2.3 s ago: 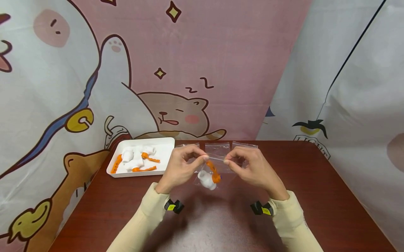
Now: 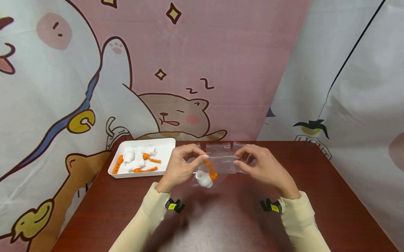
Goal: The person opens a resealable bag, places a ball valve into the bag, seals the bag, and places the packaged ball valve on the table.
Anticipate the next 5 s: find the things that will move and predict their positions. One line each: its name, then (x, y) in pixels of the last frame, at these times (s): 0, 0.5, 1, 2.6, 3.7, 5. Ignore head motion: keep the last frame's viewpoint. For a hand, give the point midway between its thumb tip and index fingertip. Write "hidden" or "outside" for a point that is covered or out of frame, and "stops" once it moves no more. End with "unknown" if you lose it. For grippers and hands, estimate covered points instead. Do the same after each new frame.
clear resealable bag with a ball valve inside: (212, 171) (215, 175) (216, 178) (209, 174) (216, 176) (238, 173)
left hand: (211, 158) (217, 161) (219, 164) (204, 159) (211, 160) (193, 153)
right hand: (240, 163) (224, 164) (221, 168) (238, 169) (228, 171) (245, 163)

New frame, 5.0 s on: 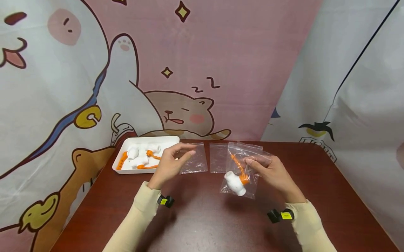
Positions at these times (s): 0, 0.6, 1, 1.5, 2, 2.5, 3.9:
clear resealable bag with a ball valve inside: (242, 173) (261, 188) (270, 206) (275, 216) stops
left hand: (199, 152) (181, 161) (179, 167) stops
right hand: (250, 163) (267, 176) (275, 194) (277, 202) (276, 198) (279, 189) (249, 162)

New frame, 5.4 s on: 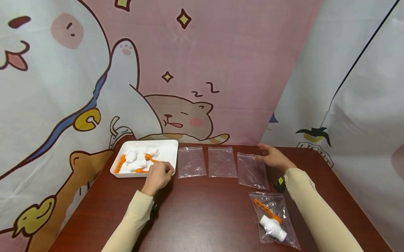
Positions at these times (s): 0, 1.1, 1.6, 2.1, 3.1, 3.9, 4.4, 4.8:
clear resealable bag: (252, 171) (250, 172) (250, 172) (251, 170) (249, 169) (230, 172) (221, 178) (215, 183)
left hand: (177, 171) (177, 171) (176, 171) (177, 171) (178, 170) (194, 167) (210, 173) (216, 172)
right hand: (261, 152) (260, 161) (261, 158) (264, 155) (261, 154) (246, 162) (234, 168) (227, 173)

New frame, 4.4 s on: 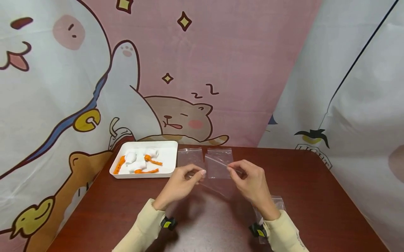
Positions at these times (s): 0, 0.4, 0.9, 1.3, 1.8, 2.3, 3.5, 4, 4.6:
clear resealable bag: (220, 179) (214, 184) (210, 183) (210, 183) (210, 185) (211, 184) (213, 184) (215, 178) (216, 177)
left hand: (209, 174) (215, 173) (215, 175) (215, 178) (218, 184) (217, 185) (213, 186) (207, 188) (207, 187)
right hand: (233, 169) (226, 174) (219, 180) (214, 183) (216, 184) unknown

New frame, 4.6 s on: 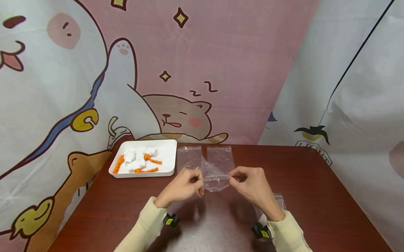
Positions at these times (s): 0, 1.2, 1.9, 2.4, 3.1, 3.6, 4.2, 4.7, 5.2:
clear resealable bag: (215, 176) (226, 185) (231, 183) stops
left hand: (206, 185) (204, 181) (176, 158) (165, 151) (159, 160) (157, 162) (157, 160) (160, 157) (161, 151)
right hand: (235, 178) (233, 171) (239, 168) (240, 170) (239, 170) (238, 171) (238, 171) (238, 170) (240, 168)

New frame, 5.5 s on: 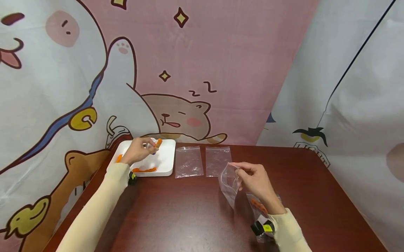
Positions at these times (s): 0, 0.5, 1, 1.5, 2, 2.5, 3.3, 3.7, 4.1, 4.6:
clear resealable bag: (229, 183) (228, 184) (228, 183) (227, 184) (224, 185) (223, 186) (223, 189) stops
white ball valve with orange handle: (152, 146) (159, 145) (171, 149) (183, 154) (195, 159) (209, 166) (220, 173) (221, 174) (221, 175) (222, 181)
left hand: (161, 149) (166, 148) (177, 152) (187, 157) (198, 163) (210, 172) (223, 181) (225, 182) stops
right hand: (238, 168) (237, 167) (236, 168) (236, 168) (232, 168) (230, 169) stops

